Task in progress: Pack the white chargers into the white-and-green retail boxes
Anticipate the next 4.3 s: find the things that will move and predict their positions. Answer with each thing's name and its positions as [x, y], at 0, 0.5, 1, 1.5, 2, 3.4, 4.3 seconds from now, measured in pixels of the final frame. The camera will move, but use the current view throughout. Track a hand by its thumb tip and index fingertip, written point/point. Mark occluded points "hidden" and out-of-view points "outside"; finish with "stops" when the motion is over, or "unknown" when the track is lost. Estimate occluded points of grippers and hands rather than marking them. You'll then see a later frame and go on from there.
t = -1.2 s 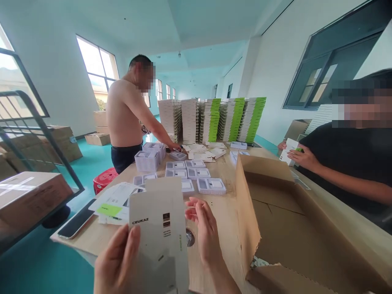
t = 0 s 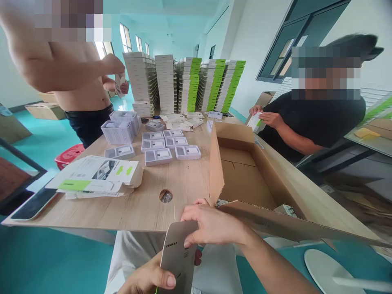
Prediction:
white-and-green retail box: [178, 257] [177, 238] [183, 246] [181, 253] [178, 252] [179, 264] [177, 276]
left hand: [170, 288]/[192, 253] [179, 251]/[187, 227] [182, 242]/[181, 232] [172, 237]/[175, 229] [173, 243]/[169, 233] [171, 261]/[170, 242] [166, 270]/[173, 248]
right hand: [183, 243]/[186, 240] [182, 225]/[178, 205] [194, 225]/[195, 218] [190, 236]/[188, 236] [191, 240]/[194, 239] [198, 232]/[179, 231] [196, 249]/[174, 234]

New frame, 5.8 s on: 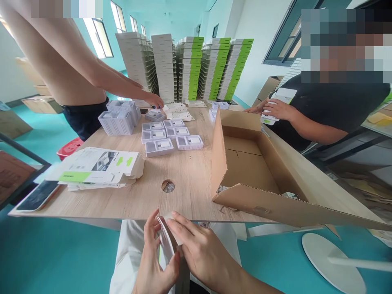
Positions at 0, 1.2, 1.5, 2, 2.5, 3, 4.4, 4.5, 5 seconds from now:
white-and-green retail box: [170, 253] [189, 277] [187, 287] [187, 286] [185, 288] [181, 258] [176, 250] [176, 248] [183, 259]
left hand: [174, 240]/[157, 211] [165, 260]/[177, 246] outside/[177, 266] outside/[176, 266] outside/[180, 269] [184, 268]/[165, 222] [186, 263]/[169, 221] [185, 259]/[166, 219] [166, 233]/[173, 230]
right hand: [185, 239]/[165, 222] [182, 263]/[172, 247] [181, 269]/[177, 250] [187, 259]/[194, 268] [187, 266]/[201, 271] [184, 248]/[203, 260] [194, 246]/[185, 207] [195, 248]/[179, 213] [199, 239]/[206, 244]

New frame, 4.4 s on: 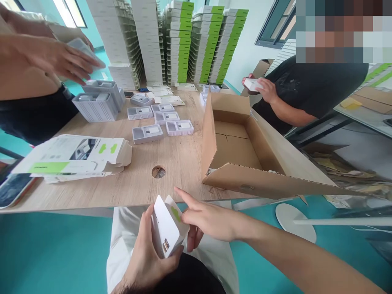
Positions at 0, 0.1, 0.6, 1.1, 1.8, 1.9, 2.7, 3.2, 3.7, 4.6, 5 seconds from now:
white-and-green retail box: [168, 229] [168, 228] [174, 236] [171, 230] [175, 239] [174, 239] [167, 192] [159, 165] stops
left hand: [177, 238]/[160, 204] [177, 235]/[158, 202] [157, 215]/[165, 212] [151, 205]/[158, 205] [166, 220]/[166, 207] [167, 222]/[168, 209] [159, 203]/[153, 172] [152, 165]/[150, 154] [146, 160]/[147, 158] [144, 149]/[144, 154] [146, 149]/[146, 149]
right hand: [184, 224]/[176, 190] [185, 226]/[169, 196] [189, 217]/[196, 220] [184, 198]/[178, 198] [186, 214]/[180, 201] [182, 219]/[177, 205] [173, 199]/[181, 165] [164, 165]/[168, 156] [166, 157]/[163, 152] [170, 152]/[173, 151] [172, 151]/[165, 152]

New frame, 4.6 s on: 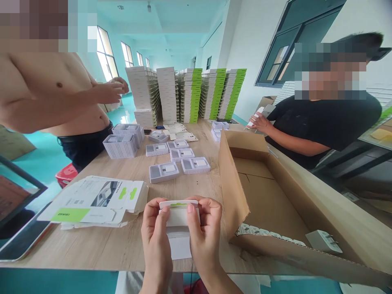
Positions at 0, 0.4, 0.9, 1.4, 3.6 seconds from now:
left hand: [166, 202]/[163, 204] [167, 202]/[165, 197] [166, 204]/[168, 209] [154, 206]/[168, 205] [157, 210]/[160, 212]
right hand: [191, 206]/[195, 204] [193, 203]/[185, 203] [187, 205]/[182, 209] [195, 202]/[182, 199] [171, 167]/[172, 166]

